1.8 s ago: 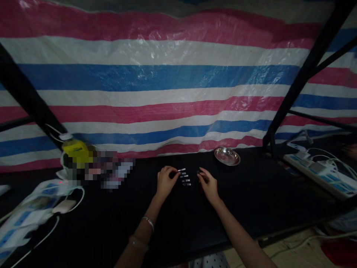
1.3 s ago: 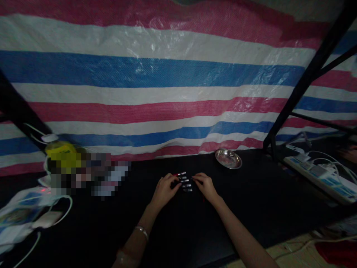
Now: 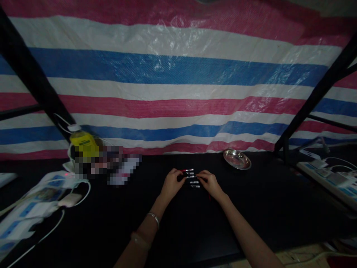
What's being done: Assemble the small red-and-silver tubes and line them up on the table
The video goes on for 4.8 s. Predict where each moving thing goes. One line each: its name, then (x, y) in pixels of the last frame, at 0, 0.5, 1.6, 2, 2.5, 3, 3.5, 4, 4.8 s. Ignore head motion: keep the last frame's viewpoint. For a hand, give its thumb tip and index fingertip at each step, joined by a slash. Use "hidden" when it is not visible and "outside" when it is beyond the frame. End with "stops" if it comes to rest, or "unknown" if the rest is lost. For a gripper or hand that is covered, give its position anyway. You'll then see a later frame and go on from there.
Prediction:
black pen with silver end: (187, 177) (190, 177) (191, 170) (191, 170) (192, 172) (192, 171) (193, 171) (189, 174) (188, 178)
left hand: (185, 177)/(185, 176) (185, 178)/(184, 176) (186, 173)/(186, 170) (187, 174)/(187, 171) (189, 175)/(188, 171) (190, 173)/(190, 171) (187, 171)/(187, 169) (182, 174)/(182, 172) (181, 178)/(180, 176)
right hand: (199, 178)/(194, 176) (198, 177)/(194, 176) (202, 171)/(198, 169) (203, 171)/(199, 169) (202, 172)/(199, 168) (198, 171)/(198, 163) (202, 169)/(201, 165) (197, 174)/(197, 173) (196, 178)/(195, 176)

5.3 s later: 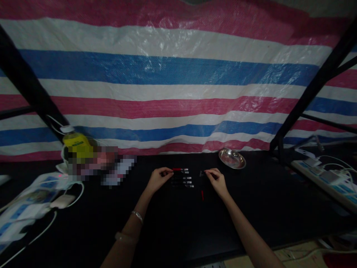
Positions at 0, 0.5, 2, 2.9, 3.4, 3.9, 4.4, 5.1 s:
left hand: (174, 173)/(174, 172) (204, 190)/(210, 190) (198, 180)/(203, 176) (198, 182)/(201, 178) (199, 184)/(205, 177) (201, 180)/(205, 179) (174, 171)/(173, 169) (175, 173)/(176, 170)
right hand: (206, 172)/(204, 172) (204, 178)/(201, 174) (202, 176)/(202, 175) (210, 171)/(210, 167) (206, 173)/(205, 169) (206, 173)/(206, 168) (194, 172)/(191, 170) (192, 172)/(188, 171)

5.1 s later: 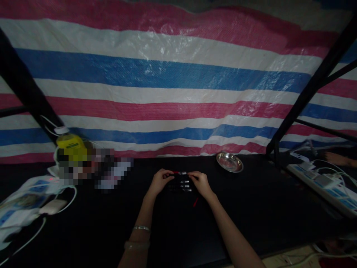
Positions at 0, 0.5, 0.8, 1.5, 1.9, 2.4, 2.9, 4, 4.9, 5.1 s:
black pen with silver end: (179, 175) (182, 172) (183, 171) (186, 173) (187, 172) (186, 171) (185, 172) (179, 173) (178, 176) (178, 178)
black pen cap: hidden hidden hidden hidden (194, 170) (192, 170) (191, 171) (184, 173) (184, 177) (185, 178)
left hand: (173, 177)/(174, 174) (177, 175)/(177, 172) (178, 176)/(178, 172) (181, 177)/(181, 173) (184, 177)/(184, 173) (180, 169)/(180, 178) (180, 169)/(181, 175) (173, 168)/(172, 169) (170, 175)/(170, 177) (170, 173)/(170, 177)
right hand: (190, 176)/(186, 174) (191, 171)/(189, 170) (192, 171)/(190, 170) (194, 169)/(190, 169) (197, 169)/(193, 164) (198, 170)/(193, 163) (194, 172)/(192, 162) (187, 174)/(187, 173) stops

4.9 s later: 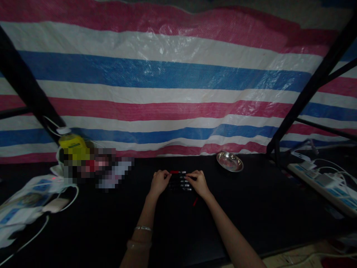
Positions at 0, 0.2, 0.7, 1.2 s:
left hand: (170, 174)/(170, 177) (170, 173)/(170, 176) (201, 199)/(199, 196) (200, 202)/(204, 197)
right hand: (186, 178)/(185, 175) (188, 176)/(187, 175) (191, 183)/(190, 181) (190, 184)/(190, 181)

